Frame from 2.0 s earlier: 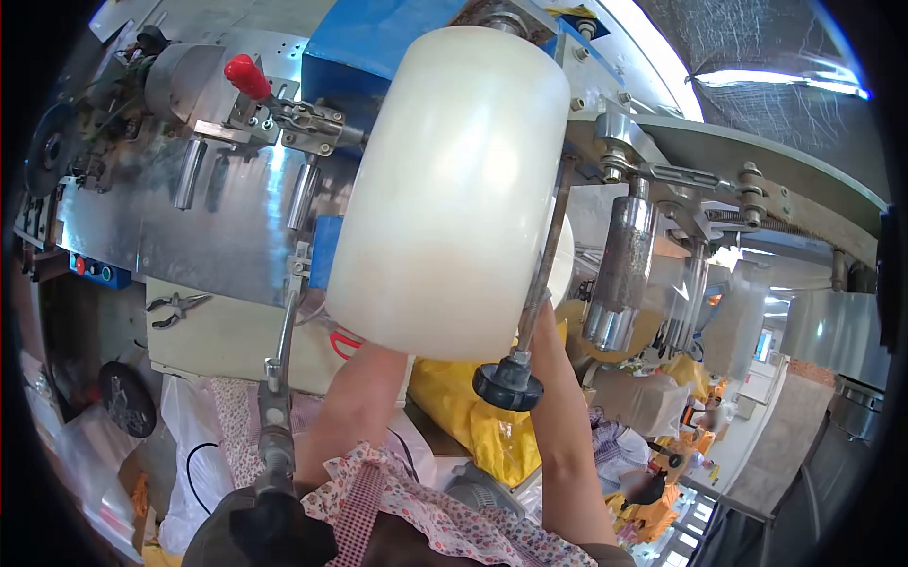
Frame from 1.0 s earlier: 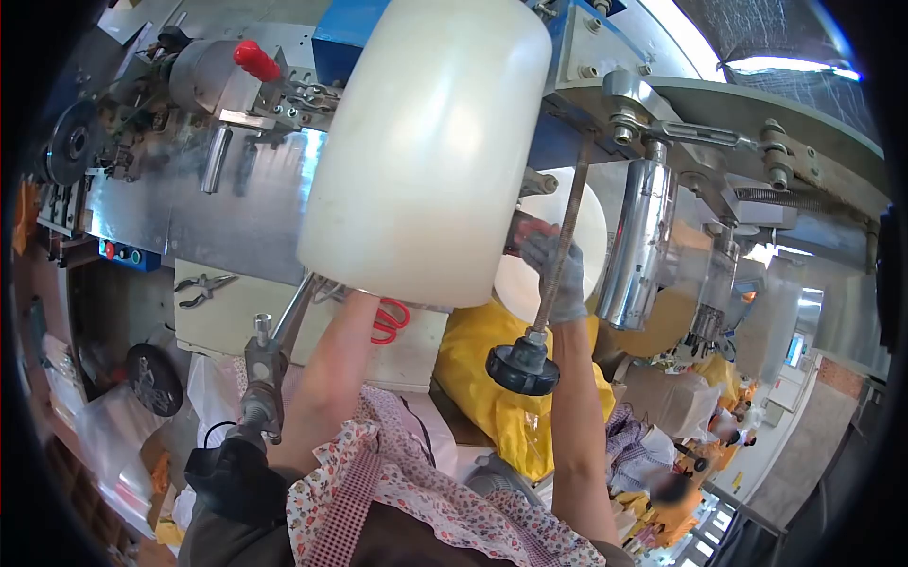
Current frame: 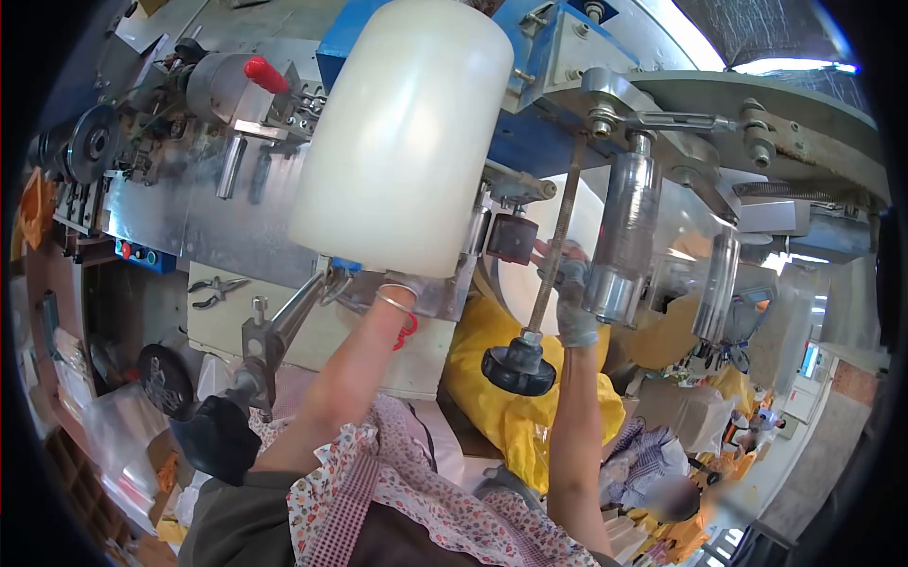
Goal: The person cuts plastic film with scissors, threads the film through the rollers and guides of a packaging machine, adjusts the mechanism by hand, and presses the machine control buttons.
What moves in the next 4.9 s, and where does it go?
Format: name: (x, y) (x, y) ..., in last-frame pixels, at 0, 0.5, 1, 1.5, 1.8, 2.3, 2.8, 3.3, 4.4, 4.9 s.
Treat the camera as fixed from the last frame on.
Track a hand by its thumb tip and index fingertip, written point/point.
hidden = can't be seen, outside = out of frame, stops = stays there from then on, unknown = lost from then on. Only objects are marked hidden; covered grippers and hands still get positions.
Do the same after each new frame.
clear plastic film strip: hidden (481, 197) (652, 276) hidden hidden (102, 46) (44, 216) (165, 218) (136, 170) (80, 190)
left hand: (426, 211)/(430, 203) (496, 220)/(499, 205) (671, 309)/(646, 272) unknown
right hand: (580, 261)/(561, 255) (542, 256)/(545, 237) (514, 294)/(517, 282) (429, 394)/(427, 382) (440, 477)/(448, 447) unknown

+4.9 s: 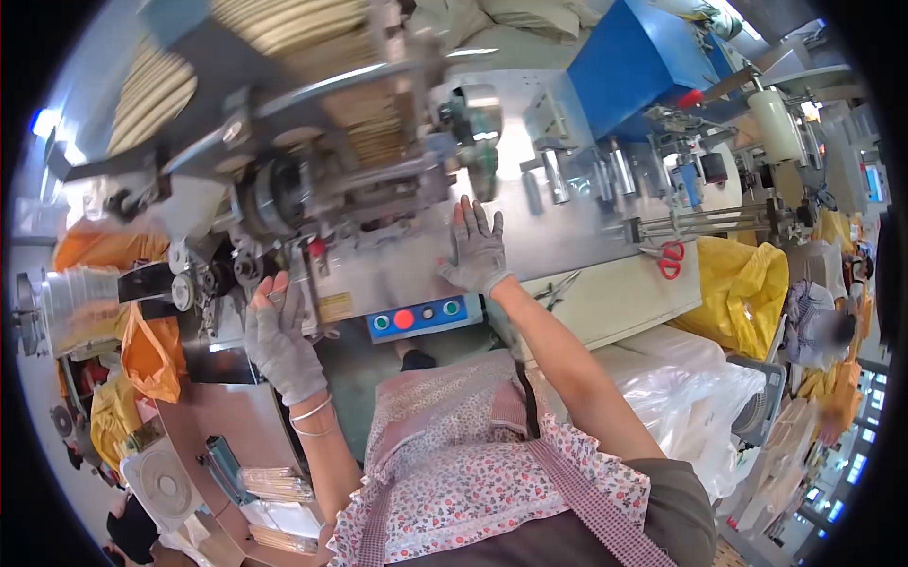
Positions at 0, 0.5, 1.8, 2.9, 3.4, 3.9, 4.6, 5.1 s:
clear plastic film strip: (376, 248) (332, 255) (291, 254) (252, 249) (250, 245) (250, 243) (262, 244) (264, 243)
left hand: (254, 296)/(268, 279) (213, 288)/(225, 272) (223, 255)/(229, 248) (219, 251)/(216, 249) (224, 241)/(220, 244) (216, 229)/(214, 233) (209, 240)/(207, 245) (211, 241)/(209, 243)
right hand: (444, 260)/(464, 205) (421, 257)/(418, 210) (361, 254)/(376, 220) (279, 279)/(270, 249) (277, 275)/(264, 244) (283, 283)/(268, 252) (332, 232)/(336, 218) (338, 213)/(334, 200)

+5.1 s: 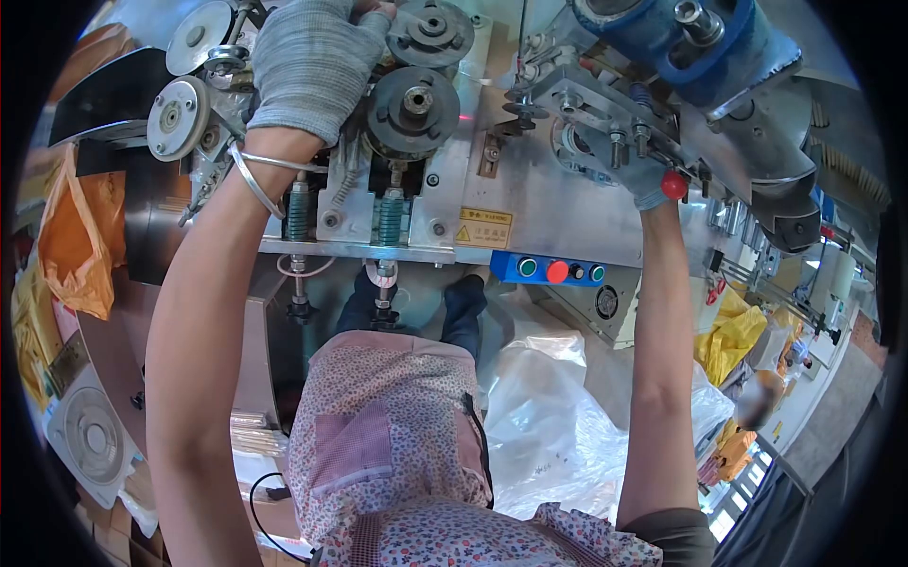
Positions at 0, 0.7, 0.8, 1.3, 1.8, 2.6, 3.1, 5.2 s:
clear plastic film strip: (482, 82) (479, 81) (483, 85) (567, 132) (589, 121) (587, 117) (571, 112) (494, 80)
left hand: (386, 3)/(367, 7) (380, 18)/(370, 18) (385, 20)/(368, 18) (382, 28)/(358, 24) (387, 30)/(364, 24) (375, 29)/(347, 21) stops
right hand: (607, 119)/(610, 99) (576, 129)/(578, 117) (573, 131)/(578, 118) (660, 217)/(675, 196) (652, 198)/(663, 182) (677, 188)/(686, 183) (676, 176)/(678, 161) (601, 109)/(595, 98)

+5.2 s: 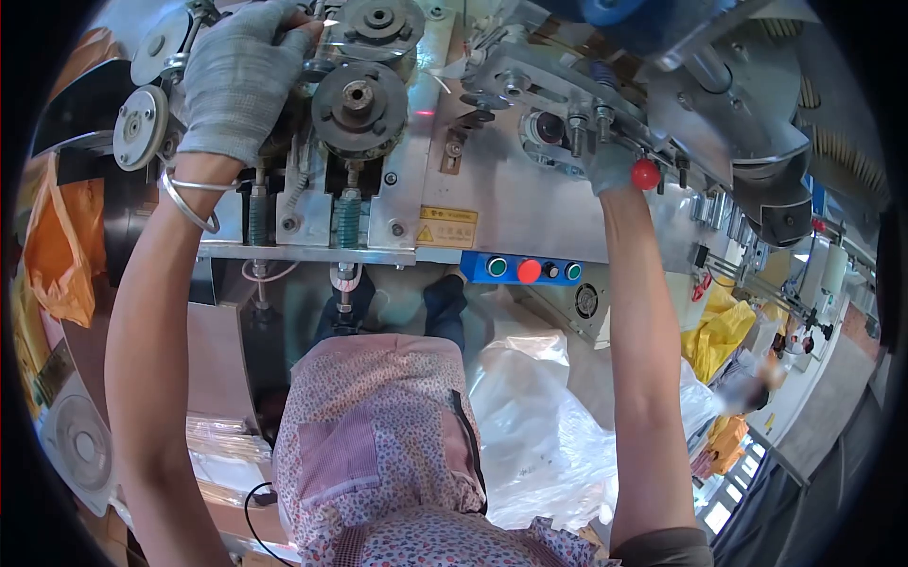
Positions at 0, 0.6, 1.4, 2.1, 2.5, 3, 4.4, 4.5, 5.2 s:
clear plastic film strip: (447, 71) (443, 71) (443, 74) (468, 83) (636, 175) (668, 178) (660, 174) (653, 168) (594, 162)
left hand: (313, 28)/(296, 22) (303, 36)/(287, 37) (309, 36)/(294, 35) (300, 44)/(284, 40) (288, 43)/(277, 24) (355, 40)/outside (345, 33)/outside (328, 25)/outside (270, 60)/(227, 57)
right hand: (568, 97)/(563, 87) (567, 123)/(579, 107) (564, 118)/(567, 130) (545, 161)/(554, 140) (687, 349)/(709, 327) (804, 250)/(817, 237) (728, 253)/(725, 250) (731, 245)/(727, 246) (728, 216)/(730, 219)

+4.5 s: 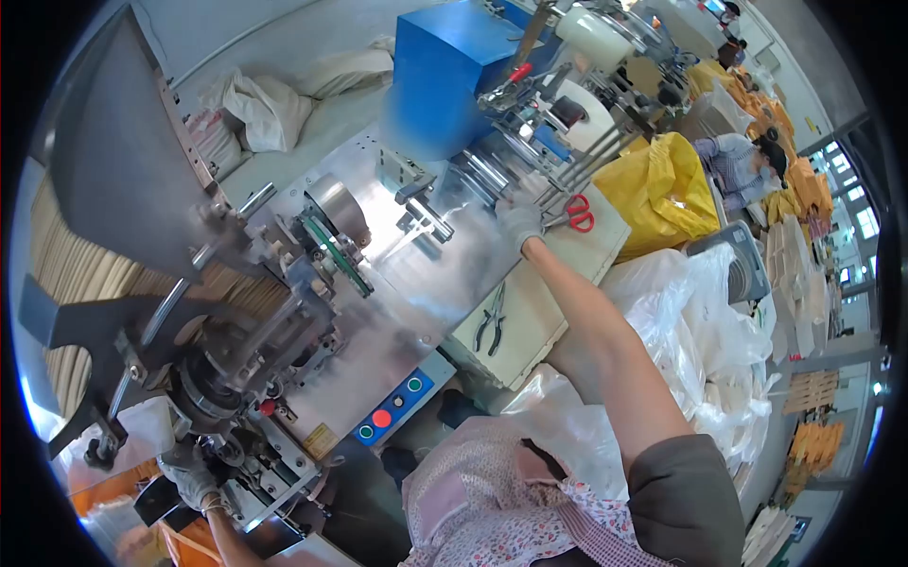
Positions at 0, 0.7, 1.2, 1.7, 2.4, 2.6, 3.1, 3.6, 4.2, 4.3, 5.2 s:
clear plastic film strip: (390, 255) (393, 273) (315, 350) (243, 417) (240, 413) (241, 410) (242, 408) (243, 405) (250, 396) (251, 397) (244, 392)
left hand: (194, 445)/(163, 446) (199, 454)/(190, 460) (195, 449)/(182, 447) (197, 450)/(192, 453) (195, 450)/(190, 455) (194, 454)/(189, 455) (186, 459)/(179, 460) (183, 465)/(178, 468) (182, 471)/(178, 475) (181, 472)/(177, 476) (174, 479)/(172, 484)
right hand: (500, 203)/(505, 203) (502, 161)/(509, 158) (440, 391)/(448, 391) (419, 377)/(424, 380) stops

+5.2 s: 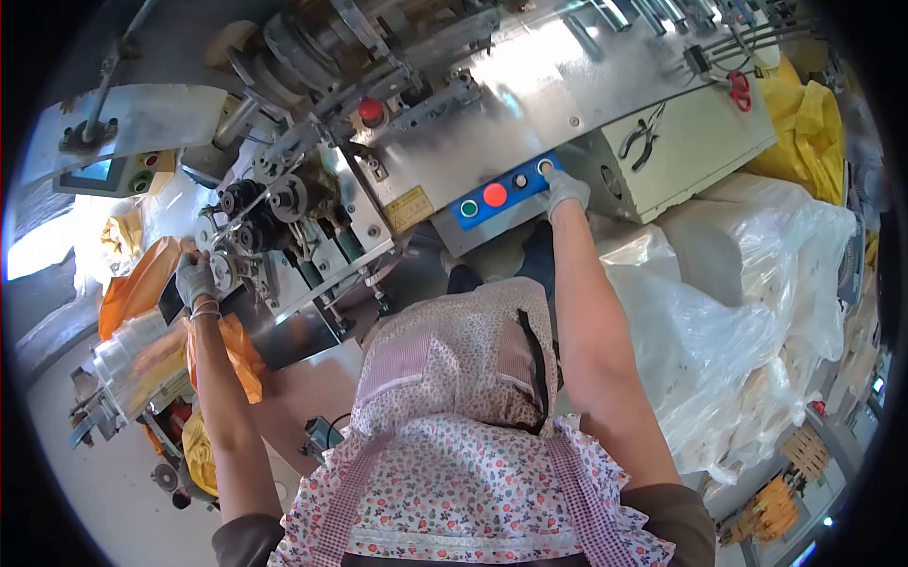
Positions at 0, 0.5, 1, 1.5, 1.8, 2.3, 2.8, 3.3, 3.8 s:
metal guide bar with red ball knob: (370, 111) (370, 111) (370, 111) (370, 111) (370, 111) (370, 111) (376, 141) hidden hidden
left hand: (206, 252)/(201, 259) (200, 257)/(195, 268) (204, 264)/(198, 273) (229, 353)/(234, 357) (401, 374)/(402, 378) (447, 345)/(449, 346) (430, 362)/(426, 360) (400, 345)/(396, 348) (420, 373)/(429, 374)
right hand: (544, 167)/(552, 176) (544, 167)/(553, 182) (543, 175)/(558, 189) (583, 272)/(589, 276) (596, 184)/(598, 186) (508, 156)/(507, 156) (356, 117)/(358, 133) unknown

